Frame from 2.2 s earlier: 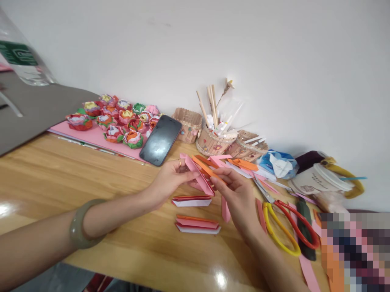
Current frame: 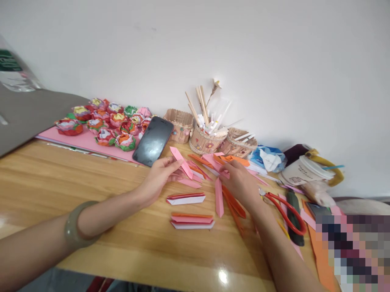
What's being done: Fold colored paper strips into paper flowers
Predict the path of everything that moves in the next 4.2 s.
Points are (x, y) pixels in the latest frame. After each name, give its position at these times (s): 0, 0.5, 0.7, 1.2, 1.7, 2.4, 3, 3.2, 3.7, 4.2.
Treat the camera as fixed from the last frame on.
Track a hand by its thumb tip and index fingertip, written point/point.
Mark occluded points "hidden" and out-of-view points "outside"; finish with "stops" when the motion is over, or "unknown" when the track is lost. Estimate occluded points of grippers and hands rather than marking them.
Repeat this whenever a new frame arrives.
pink folded paper strip: (182, 163) (183, 163) (183, 163) (184, 165) (185, 166) (188, 169) (191, 172) stops
orange folded paper strip: hidden hidden hidden hidden (227, 158) (226, 158) (217, 163) (216, 163) (222, 160) (212, 169)
white folded paper strip: hidden hidden (212, 169) (213, 169) (217, 165) (208, 161) (196, 169) (194, 170) (202, 168) (197, 173)
left hand: (187, 160)/(185, 165) (188, 161)/(185, 164) (188, 161)/(186, 164) (188, 162)/(185, 165) (188, 163)/(187, 165) (193, 167)/(193, 169) (196, 173)/(197, 171) (197, 174)/(198, 171) (195, 172)/(192, 172) (194, 172)/(192, 172)
right hand: (223, 175)/(220, 172) (220, 173)/(218, 173) (220, 173)/(219, 173) (224, 172)/(222, 174) (225, 172)/(225, 177) (212, 172)/(210, 172) (204, 180)/(202, 181) (201, 182)/(199, 181) (212, 177)/(209, 179) (204, 184)/(196, 184)

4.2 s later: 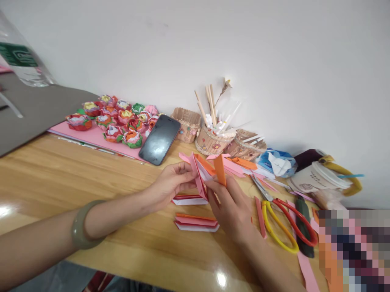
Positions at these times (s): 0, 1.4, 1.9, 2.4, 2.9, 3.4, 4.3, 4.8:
pink folded paper strip: (198, 177) (207, 174) (205, 171) (202, 173) (201, 174) (204, 174) (205, 175) (207, 172)
orange folded paper strip: (220, 171) (222, 163) (222, 167) (219, 165) (215, 168) (219, 168) (221, 169) (222, 170)
white folded paper strip: (204, 174) (193, 168) (200, 181) (199, 181) (197, 182) (199, 185) (200, 192) (200, 193)
red folded paper strip: (200, 175) (204, 177) hidden hidden hidden (206, 182) (203, 173) (203, 171)
left hand: (201, 174)/(199, 173) (201, 171)/(201, 171) (207, 180)/(204, 176) (207, 180)/(204, 177) (209, 186)/(205, 181) (208, 184)/(204, 181) (209, 188)/(201, 187) (207, 187)/(202, 186)

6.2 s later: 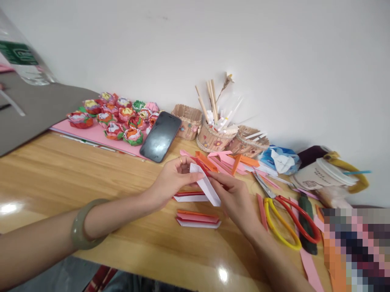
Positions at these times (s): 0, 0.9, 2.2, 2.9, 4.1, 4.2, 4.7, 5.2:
pink folded paper strip: hidden hidden (197, 170) (201, 167) (221, 195) hidden hidden hidden
white folded paper strip: (205, 185) (199, 175) (196, 175) (201, 174) (196, 175) (196, 175) (200, 178) (195, 169)
red folded paper strip: (204, 169) (202, 167) (197, 172) (203, 169) (199, 165) (198, 165) (208, 166) (195, 162)
left hand: (206, 174)/(200, 168) (199, 165)/(195, 165) (194, 155)/(195, 163) (193, 156)/(196, 162) (201, 165)/(193, 175) (200, 165)/(194, 174) (203, 173)/(200, 167) (201, 166)/(197, 164)
right hand: (210, 177)/(200, 176) (213, 176)/(204, 166) (205, 179)/(201, 172) (214, 174)/(213, 170) (211, 182)/(201, 173) (209, 184)/(198, 174) (213, 174)/(211, 166) (209, 176)/(205, 169)

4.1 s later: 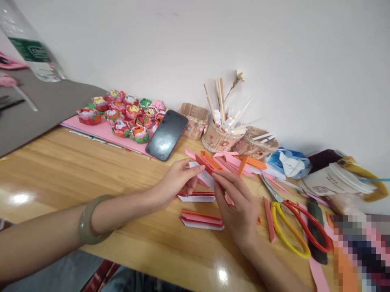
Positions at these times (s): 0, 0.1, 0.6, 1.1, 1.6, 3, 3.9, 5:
pink folded paper strip: (228, 197) hidden hidden hidden hidden (227, 164) (213, 178) (207, 170)
white folded paper strip: (203, 175) (202, 175) (207, 179) (202, 169) (202, 167) (200, 154) (207, 174) (198, 150)
red folded paper strip: (205, 165) (205, 166) (215, 166) (202, 163) (205, 168) (208, 174) (211, 176) (206, 174)
left hand: (208, 166)/(199, 175) (207, 166)/(200, 175) (210, 174)/(207, 168) (208, 167)/(203, 165) (207, 165)/(205, 165) (208, 165)/(207, 172) (212, 174)/(205, 172) (209, 167)/(210, 173)
right hand: (218, 184)/(208, 174) (215, 185)/(205, 175) (220, 175)/(218, 167) (215, 177)/(212, 170) (212, 183)/(207, 171) (231, 169)/(229, 175) (212, 179)/(206, 183) (208, 197)/(207, 203)

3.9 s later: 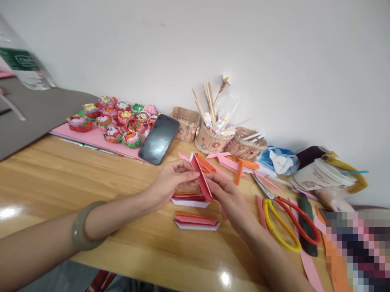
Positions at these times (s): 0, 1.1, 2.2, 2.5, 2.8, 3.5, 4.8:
pink folded paper strip: (204, 178) (197, 171) (194, 168) (199, 176) (197, 173) stops
orange folded paper strip: (239, 172) (239, 172) (245, 166) (216, 177) (208, 174) (205, 167) (196, 171)
white folded paper strip: (198, 175) (189, 152) (189, 149) (193, 155) (190, 155) hidden (193, 169)
red folded paper strip: (202, 177) (197, 175) (197, 176) (196, 176) hidden hidden (195, 171)
left hand: (202, 174)/(196, 173) (199, 168)/(201, 174) (198, 170)/(197, 174) (203, 177)/(202, 177) (203, 176)/(202, 175) (201, 173)/(202, 170) (202, 172)/(203, 172)
right hand: (203, 179)/(197, 184) (199, 198)/(199, 203) (241, 168)/(244, 174) (213, 178)/(211, 180) (208, 181)/(198, 177) (220, 177)/(215, 161) (201, 183)/(198, 170)

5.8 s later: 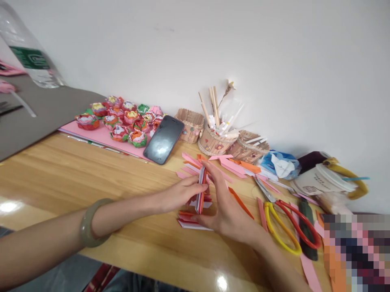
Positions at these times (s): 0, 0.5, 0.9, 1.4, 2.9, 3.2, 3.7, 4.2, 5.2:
pink folded paper strip: (201, 190) (202, 189) (202, 187) (203, 185) (208, 179) (213, 172) (216, 166) (205, 171) (204, 184)
orange folded paper strip: (204, 190) (204, 189) (205, 187) (205, 186) (210, 180) (214, 174) (216, 168) (205, 173) hidden
white folded paper strip: (199, 189) (199, 188) (200, 185) (202, 183) hidden (212, 171) (214, 164) (204, 170) hidden
red folded paper strip: (200, 191) (201, 190) (201, 189) (203, 184) hidden hidden hidden hidden hidden
stack of folded paper strips: (194, 202) (194, 202) (194, 202) (194, 202) (194, 202) (194, 202) (199, 197) (201, 197) (203, 195)
left hand: (214, 187)/(212, 188) (214, 182)/(210, 192) (213, 182)/(210, 191) (215, 180)/(207, 193) (205, 179)/(208, 179) (201, 192)/(198, 174) (192, 191)/(205, 191) (193, 197)/(197, 198) (195, 186)/(201, 187)
right hand: (194, 215)/(203, 162) (194, 211)/(202, 161) (193, 206)/(203, 160) (213, 184)/(216, 156) (222, 183)/(209, 179) (228, 173)/(220, 172) (231, 170)/(223, 170) (221, 175)/(214, 176) (208, 191)/(198, 190)

